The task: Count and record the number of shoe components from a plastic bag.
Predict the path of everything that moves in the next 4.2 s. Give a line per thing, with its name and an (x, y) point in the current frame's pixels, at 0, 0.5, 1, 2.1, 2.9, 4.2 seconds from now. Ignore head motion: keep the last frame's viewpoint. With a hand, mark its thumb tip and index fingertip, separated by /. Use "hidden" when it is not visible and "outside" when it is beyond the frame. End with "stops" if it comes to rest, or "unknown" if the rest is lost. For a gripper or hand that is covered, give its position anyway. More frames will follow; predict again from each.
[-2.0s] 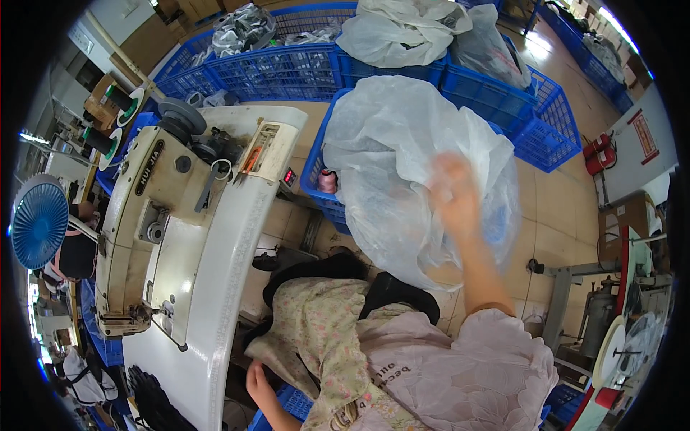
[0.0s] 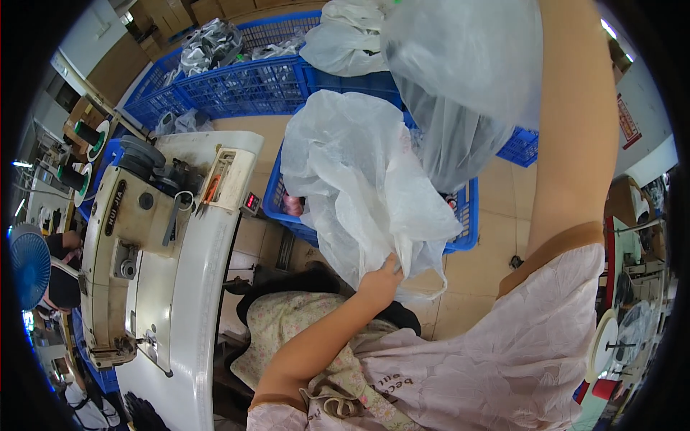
clear empty plastic bag: hidden (359, 124) (342, 146) (360, 169) (329, 155) (329, 155)
white plastic bag with handles: (361, 183) (361, 254) (388, 221) hidden hidden hidden
black plastic drawer: hidden hidden hidden (228, 419) outside outside
left hand: (389, 284)/(403, 267) (393, 301)/(401, 283) (314, 235)/(302, 210) (280, 305)/(277, 287) outside outside

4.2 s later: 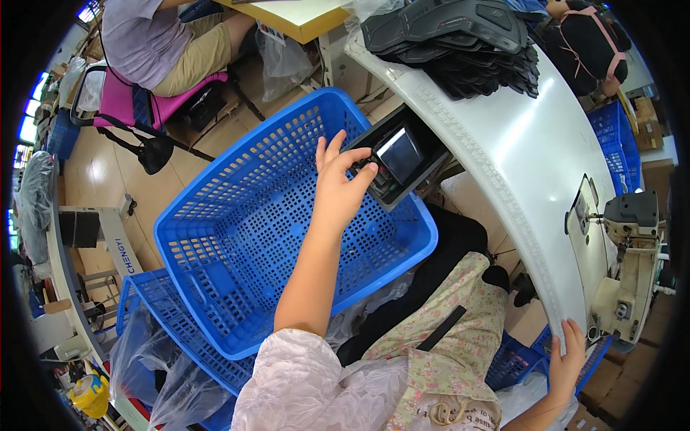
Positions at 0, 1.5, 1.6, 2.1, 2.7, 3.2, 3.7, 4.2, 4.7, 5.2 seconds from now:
black plastic drawer: (397, 167) (363, 157) stops
black smartphone: (400, 155) (434, 147) (434, 147) (432, 147) (426, 143) (421, 142) stops
left hand: (373, 169)/(368, 153) (376, 202)/(332, 168) (372, 200)/(329, 170) (362, 198)/(326, 170) (370, 196)/(358, 175) (418, 171)/(411, 158) (424, 168)/(418, 145) (423, 161)/(415, 129) (431, 155)/(430, 137) (423, 152)/(424, 135)
right hand: (559, 343)/(567, 324) (440, 166)/(447, 141) (440, 166)/(448, 142) (439, 165)/(447, 144) (433, 163)/(438, 145) (427, 162)/(433, 145) (427, 162)/(434, 144) (422, 163)/(428, 151) stops

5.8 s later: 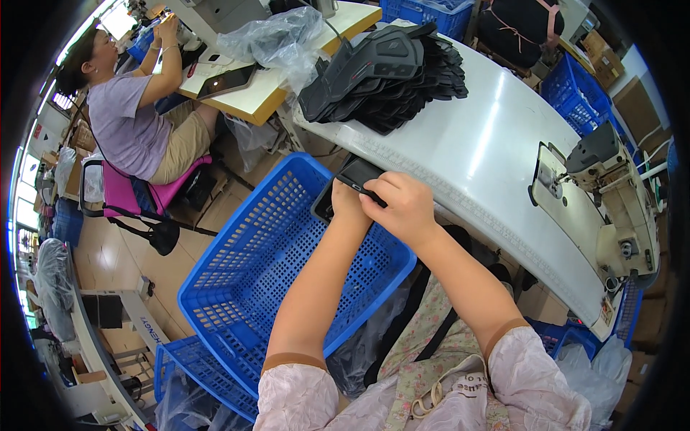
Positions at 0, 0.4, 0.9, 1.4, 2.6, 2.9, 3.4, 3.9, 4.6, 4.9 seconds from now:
black plastic drawer: (326, 205) (326, 205) (326, 205) (326, 205) (326, 205) (326, 205) (326, 205) (370, 197) hidden hidden
black smartphone: (362, 178) (364, 178) (358, 176) (350, 173) (424, 192) (409, 189) (355, 182) hidden hidden hidden
orange pen: hidden hidden hidden hidden hidden (338, 175) (311, 235) (408, 219) (558, 364) outside
left hand: (374, 187)/(371, 177) (368, 182)/(366, 180) (366, 178)/(362, 173) (358, 173)/(354, 165) (350, 175)/(344, 175) (328, 193)/(320, 193) (298, 271)/(300, 270) (387, 258)/(385, 255) (546, 354)/(530, 353) (544, 419)/(530, 416)
right hand: (369, 196)/(373, 189) (370, 194)/(374, 187) (363, 189)/(368, 181) (352, 179)/(362, 178) (429, 208)/(437, 188) (413, 206)/(419, 183) (364, 204)/(355, 188) (381, 221)/(369, 205) (563, 357)/(549, 358) outside

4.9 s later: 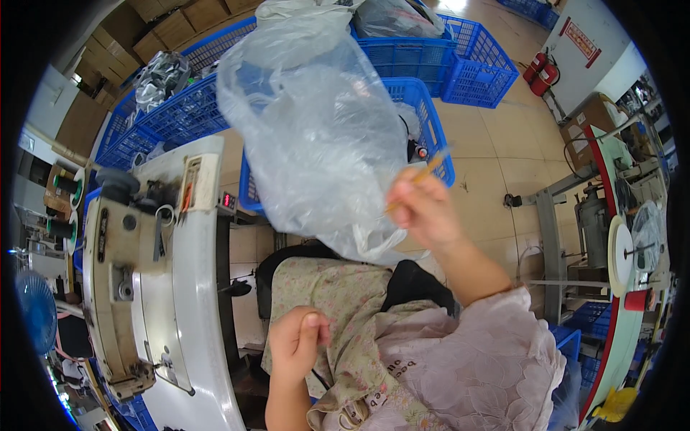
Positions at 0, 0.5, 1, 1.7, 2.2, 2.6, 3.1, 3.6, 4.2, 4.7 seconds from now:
clear empty plastic bag: (313, 129) (293, 124) (273, 125) (281, 120) (322, 132) stops
white plastic bag with handles: (345, 205) (343, 193) (318, 196) (315, 188) (326, 179) stops
orange pen: (423, 176) (477, 148) (405, 149) (441, 134) (481, 119) (460, 172) (444, 206) stops
small lined notebook: hidden (411, 168) (411, 168) (411, 168) (444, 130) (412, 176) (406, 199) stops
left hand: (311, 314)/(323, 326) (436, 206)/(432, 204) (382, 183)/(377, 184) (375, 186)/(371, 189) (390, 181)/(395, 181) (377, 207)/(387, 206) (396, 211)/(400, 212) (396, 214)/(401, 215) (400, 209)/(402, 214) (403, 208)/(406, 213)
right hand: (402, 183)/(392, 198) (470, 141)/(458, 146) (403, 160)/(403, 161) (409, 162)/(410, 162) (470, 127)/(476, 132) (442, 177)/(439, 179) (428, 205)/(429, 212) (427, 211)/(424, 212) stops

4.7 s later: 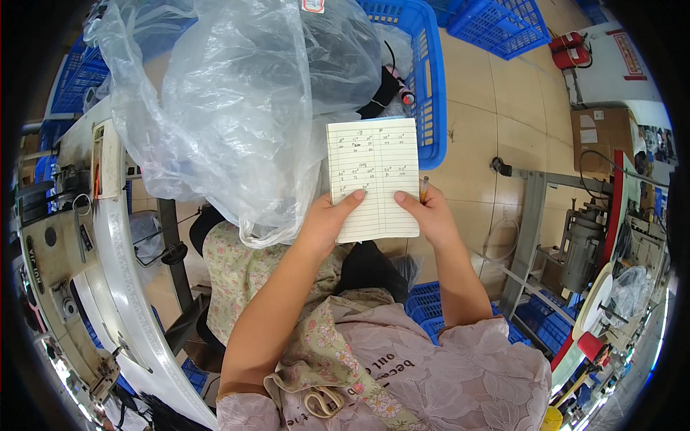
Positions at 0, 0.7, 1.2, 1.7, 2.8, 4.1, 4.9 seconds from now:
orange pen: (425, 187) (427, 193) (426, 194) (425, 195) (424, 192) (411, 174) (404, 173)
small lined notebook: (373, 180) (371, 187) (370, 187) (369, 188) (367, 188) (365, 164) (365, 166)
right hand: (397, 194)/(392, 186) (396, 203)/(389, 195) (395, 202)/(387, 197) (394, 202)/(387, 198) (392, 203)/(385, 195) (380, 154)/(379, 162) (376, 153)/(378, 162)

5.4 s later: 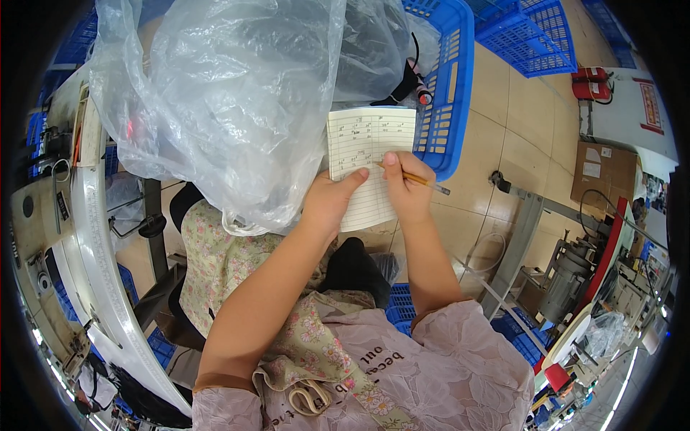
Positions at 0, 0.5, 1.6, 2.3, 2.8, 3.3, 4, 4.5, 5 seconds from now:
orange pen: (416, 179) (415, 178) (572, 218) hidden hidden hidden hidden hidden (553, 162)
small lined notebook: (370, 165) (370, 165) (377, 178) stops
right hand: (386, 155)/(384, 161) (390, 152)/(385, 161) (577, 185)/(544, 236) unknown

